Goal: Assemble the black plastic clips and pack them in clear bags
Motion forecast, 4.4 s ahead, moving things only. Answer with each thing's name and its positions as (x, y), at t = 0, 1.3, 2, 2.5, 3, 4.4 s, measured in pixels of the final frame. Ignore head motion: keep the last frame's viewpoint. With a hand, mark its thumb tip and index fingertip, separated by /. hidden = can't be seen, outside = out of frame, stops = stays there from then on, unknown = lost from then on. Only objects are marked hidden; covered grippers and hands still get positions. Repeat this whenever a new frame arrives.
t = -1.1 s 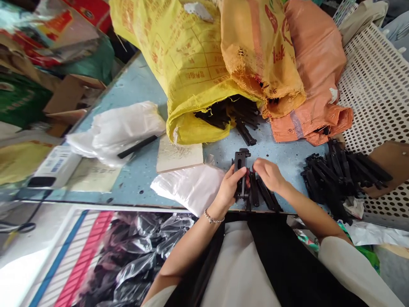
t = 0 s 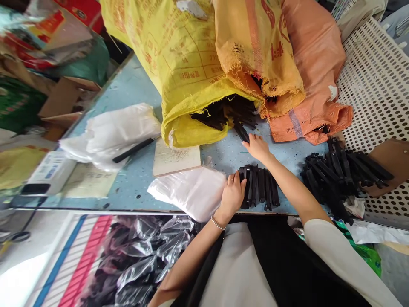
black plastic clip set: (242, 132) (227, 173) (242, 195) (239, 225) (227, 239) hidden
clear plastic bag: hidden hidden hidden (210, 197) (210, 197) (160, 249)
left hand: (246, 180)/(242, 173) (232, 174)/(224, 159) (241, 193)/(231, 177) (218, 200)/(219, 200) (209, 200)/(212, 199) (156, 255)/(160, 248)
right hand: (246, 142)/(250, 137) (261, 188)/(262, 189) (249, 214)/(249, 194) (251, 215)/(245, 211) (256, 226)/(242, 235) (241, 206)/(232, 201)

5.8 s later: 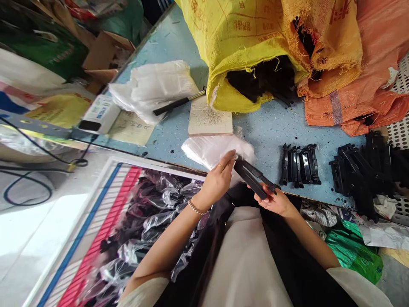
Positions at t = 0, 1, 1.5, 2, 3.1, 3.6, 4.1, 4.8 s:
black plastic clip set: (253, 178) (229, 177) hidden hidden hidden hidden hidden hidden
black plastic clip set: (289, 165) (289, 165) (285, 163) (265, 187) (186, 195) hidden hidden hidden
black plastic clip set: hidden hidden hidden (300, 167) (300, 167) (301, 166) (274, 180) (261, 175)
clear plastic bag: (234, 164) (230, 175) hidden hidden hidden hidden hidden hidden
clear plastic bag: hidden hidden (227, 156) (234, 165) (186, 191) hidden hidden hidden
clear plastic bag: hidden hidden hidden hidden hidden (229, 161) (235, 165) (243, 162)
left hand: (229, 169)/(240, 156) (232, 217)/(243, 199) (238, 173)/(236, 171) (235, 161)/(235, 163) (197, 209)/(202, 210) (228, 181)/(229, 178) (238, 163)/(236, 166) (233, 182)/(245, 177)
right hand: (263, 187)/(255, 193) (256, 197)/(250, 184) (286, 173)/(289, 165) (271, 197)/(269, 198) (254, 199)/(248, 190) (303, 172)/(305, 168) (276, 192)/(273, 193) (262, 184)/(252, 186)

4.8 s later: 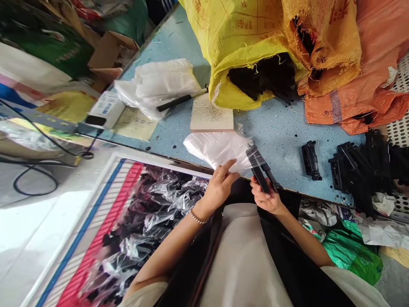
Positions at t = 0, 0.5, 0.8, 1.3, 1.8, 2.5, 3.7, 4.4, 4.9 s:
black plastic clip set: (261, 170) (248, 166) (183, 185) hidden hidden hidden hidden hidden hidden
black plastic clip set: (311, 160) (311, 160) (310, 155) (286, 157) (265, 175) (256, 177) hidden hidden hidden
clear plastic bag: (243, 157) (247, 163) (181, 181) hidden hidden hidden hidden hidden hidden
clear plastic bag: hidden hidden hidden (229, 152) (232, 159) (233, 161) (131, 180) hidden hidden
left hand: (234, 177)/(245, 172) (250, 200)/(265, 186) (195, 201)/(202, 190) (237, 165)/(235, 165) (233, 160)/(233, 167) (228, 163)/(239, 153) (157, 184)/(159, 176) (253, 94)/(254, 87) (261, 100)/(255, 93)
right hand: (261, 179)/(252, 180) (253, 190)/(251, 183) (298, 163)/(301, 154) (293, 164)/(288, 161) (272, 180)/(269, 183) (260, 183)/(252, 186) (253, 182)/(249, 181) (276, 145)/(272, 144) (284, 145)/(279, 145)

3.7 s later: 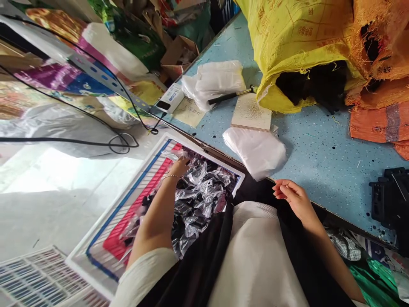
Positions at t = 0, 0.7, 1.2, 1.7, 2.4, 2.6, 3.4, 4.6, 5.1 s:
bunch of black plastic clips: hidden hidden (306, 96) (348, 166) (328, 172) (320, 160) (322, 168) (337, 171) (337, 171)
black plastic clip set: hidden hidden hidden (304, 118) (304, 118) (304, 118) (304, 118) (302, 128) (325, 158)
left hand: (193, 167)/(194, 161) (297, 101)/(298, 94) (302, 108)/(296, 99) (343, 162)/(337, 166) (336, 167)/(321, 172) (328, 152)/(317, 160) (328, 154)/(322, 166) (301, 137)/(300, 136) (328, 148)/(322, 148)
right hand: (282, 186)/(276, 184) (311, 154)/(306, 153) (320, 156)/(313, 156) (357, 168)/(350, 148) (336, 162)/(329, 164) (314, 176)/(314, 175) (312, 185)/(317, 188) (304, 131)/(298, 137) (337, 147)/(332, 155)

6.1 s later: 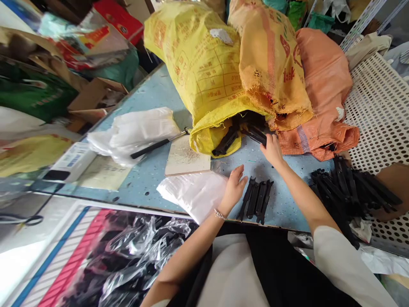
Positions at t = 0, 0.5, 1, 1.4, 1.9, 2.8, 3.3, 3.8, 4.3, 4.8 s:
black plastic clip set: (257, 136) (255, 188) (246, 186) (239, 186) (239, 187) (240, 191) (237, 191) hidden hidden hidden
black plastic clip set: (226, 141) (226, 141) (226, 141) (226, 141) (226, 141) (226, 141) (226, 141) (221, 147) (239, 183) (246, 190)
left hand: (248, 175)/(245, 166) (259, 179)/(259, 185) (251, 173)/(249, 176) (247, 174)/(238, 172) (245, 179)/(237, 175) (245, 182)/(237, 179) (241, 179)/(235, 177) (246, 189)/(245, 177) (241, 185)/(248, 178) (249, 188)/(244, 166)
right hand: (261, 145)/(264, 137) (262, 174)/(262, 169) (246, 208)/(253, 208) (242, 209)/(249, 209) (243, 213)/(248, 213) (244, 219)/(250, 219) (243, 212)/(250, 211) (227, 145)/(221, 142) (248, 178)/(247, 168) (254, 188)/(256, 198)

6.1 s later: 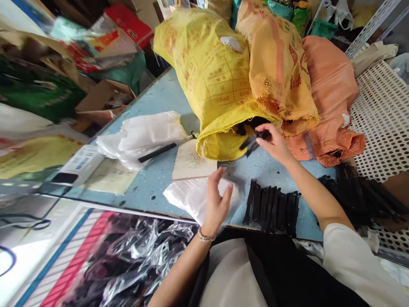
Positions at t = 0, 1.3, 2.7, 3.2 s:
black plastic clip set: (254, 140) (241, 206) (236, 228) (237, 228)
left hand: (236, 188)/(228, 171) (244, 204)/(246, 200) (210, 205)/(217, 204) (206, 206)/(216, 198)
right hand: (254, 140)/(253, 132) (248, 231)/(250, 231) (248, 236)/(236, 250) (248, 234)/(233, 247)

